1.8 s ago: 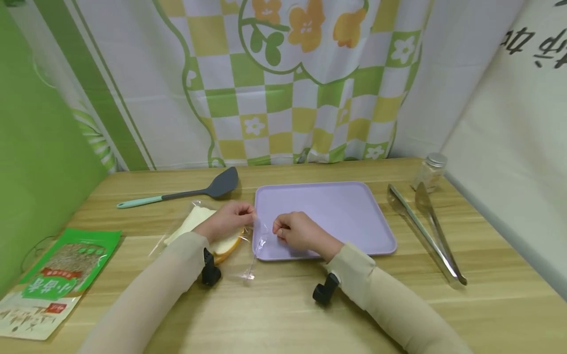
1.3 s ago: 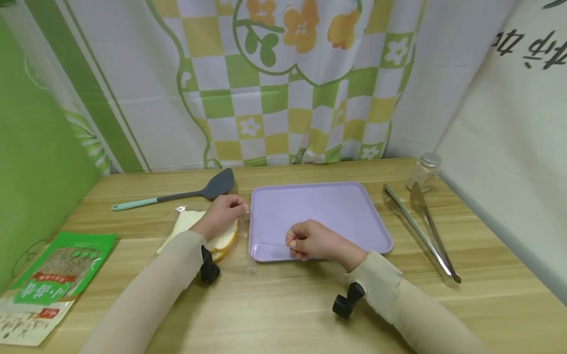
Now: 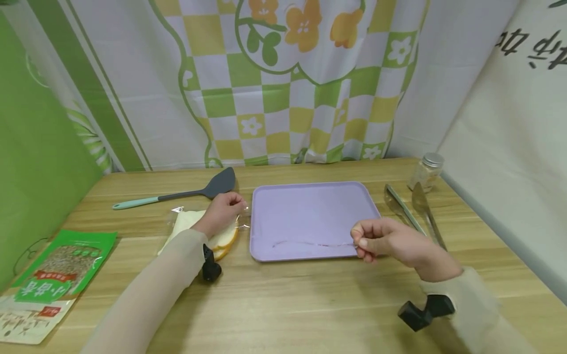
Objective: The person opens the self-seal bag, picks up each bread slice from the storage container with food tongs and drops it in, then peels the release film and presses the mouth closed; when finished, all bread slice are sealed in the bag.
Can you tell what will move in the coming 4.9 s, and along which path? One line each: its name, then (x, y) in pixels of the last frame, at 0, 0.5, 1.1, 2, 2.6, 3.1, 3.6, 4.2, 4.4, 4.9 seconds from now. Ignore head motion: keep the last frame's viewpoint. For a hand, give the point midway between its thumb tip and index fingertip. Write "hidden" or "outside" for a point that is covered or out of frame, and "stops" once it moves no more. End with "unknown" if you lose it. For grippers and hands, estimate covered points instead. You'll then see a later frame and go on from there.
clear self-seal bag with bread slices: (202, 233) (202, 234) (202, 233) (195, 214) (198, 208) (225, 196) (243, 193) (266, 195) (268, 195) (269, 203)
thin clear release film strip: (312, 244) (329, 266) (334, 280) (320, 294) stops
left hand: (250, 205) (250, 205) (250, 204) (221, 169) (205, 152) (207, 138) (217, 137) (211, 147) (212, 148) (219, 152)
right hand: (361, 245) (375, 263) (382, 257) (357, 245) (348, 246) (321, 206) (301, 166) (310, 153) (304, 150) (305, 158)

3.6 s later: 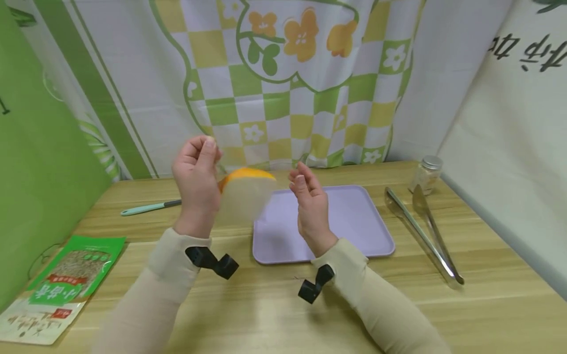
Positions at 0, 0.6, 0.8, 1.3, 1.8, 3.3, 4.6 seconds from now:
clear self-seal bag with bread slices: (245, 195) (267, 197) (268, 196) (270, 204) (265, 203) (256, 200) (267, 195)
left hand: (219, 142) (214, 152) (216, 153) (222, 157) (217, 152) (213, 148) (208, 155)
right hand: (301, 170) (308, 156) (302, 154) (303, 160) (315, 165) (294, 199) (316, 177)

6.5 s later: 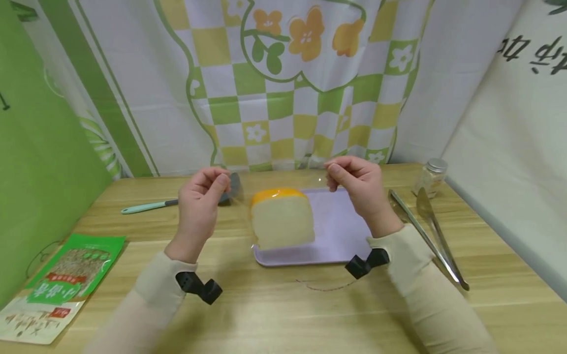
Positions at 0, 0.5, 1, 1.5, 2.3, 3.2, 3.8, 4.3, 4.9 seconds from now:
clear self-seal bag with bread slices: (282, 215) (284, 223) (286, 236) (291, 241) (292, 240) (292, 236) (275, 237) (253, 240) (278, 227)
left hand: (234, 176) (233, 183) (235, 197) (236, 201) (244, 209) (291, 193) (277, 191) (254, 181) (232, 189)
right hand: (331, 168) (338, 175) (349, 189) (353, 196) (349, 193) (295, 204) (305, 214) (319, 216) (326, 189)

